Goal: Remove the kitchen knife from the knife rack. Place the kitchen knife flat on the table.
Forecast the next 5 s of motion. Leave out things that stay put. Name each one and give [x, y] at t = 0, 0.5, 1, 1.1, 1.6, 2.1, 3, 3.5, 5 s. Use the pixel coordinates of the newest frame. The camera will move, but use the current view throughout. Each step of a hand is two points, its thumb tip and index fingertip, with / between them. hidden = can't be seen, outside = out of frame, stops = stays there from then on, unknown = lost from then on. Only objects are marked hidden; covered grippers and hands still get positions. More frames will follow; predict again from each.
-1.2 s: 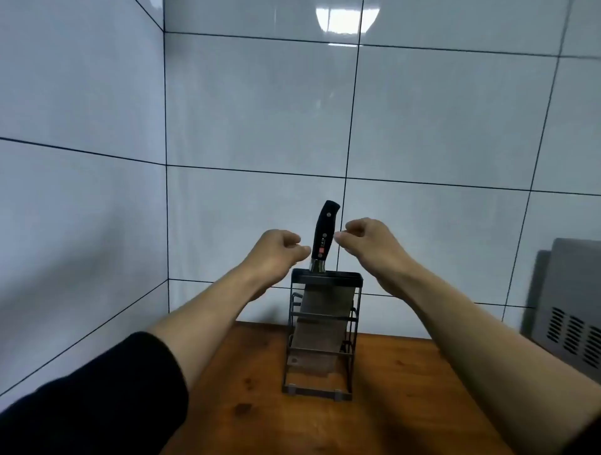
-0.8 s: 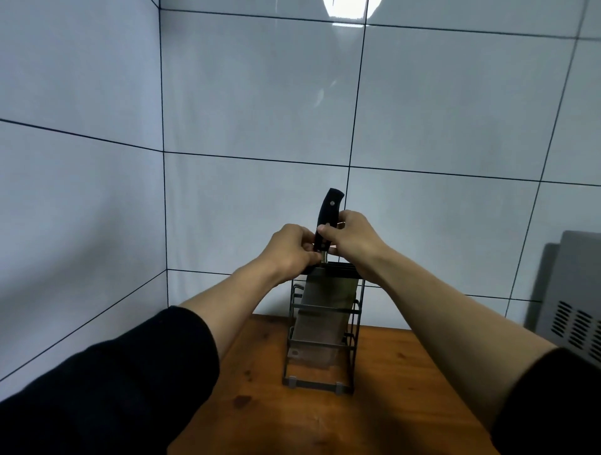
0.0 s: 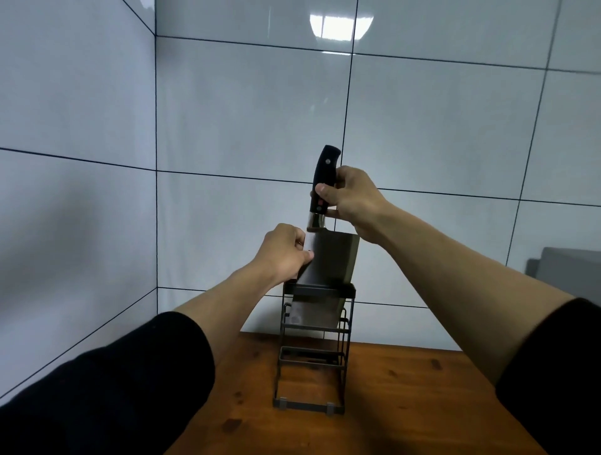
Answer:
black-handled kitchen cleaver: [326, 241] [333, 186] [280, 179] [268, 191] [224, 272] [206, 328] [212, 393] [214, 399] [212, 419]
left hand: [310, 252]/[305, 254] [311, 206]/[309, 204] [264, 202]/[270, 201] [256, 203]/[262, 200] [204, 260]/[210, 250] [192, 320]/[192, 310] [202, 393]/[204, 387] [204, 397]/[211, 389] [200, 404]/[195, 397]
right hand: [319, 188]/[318, 186] [325, 129]/[325, 124] [273, 153]/[267, 133] [263, 173]/[260, 150] [253, 263]/[216, 259] [187, 350]/[201, 349] [183, 414]/[197, 412] [185, 420]/[198, 416] [208, 442]/[199, 444]

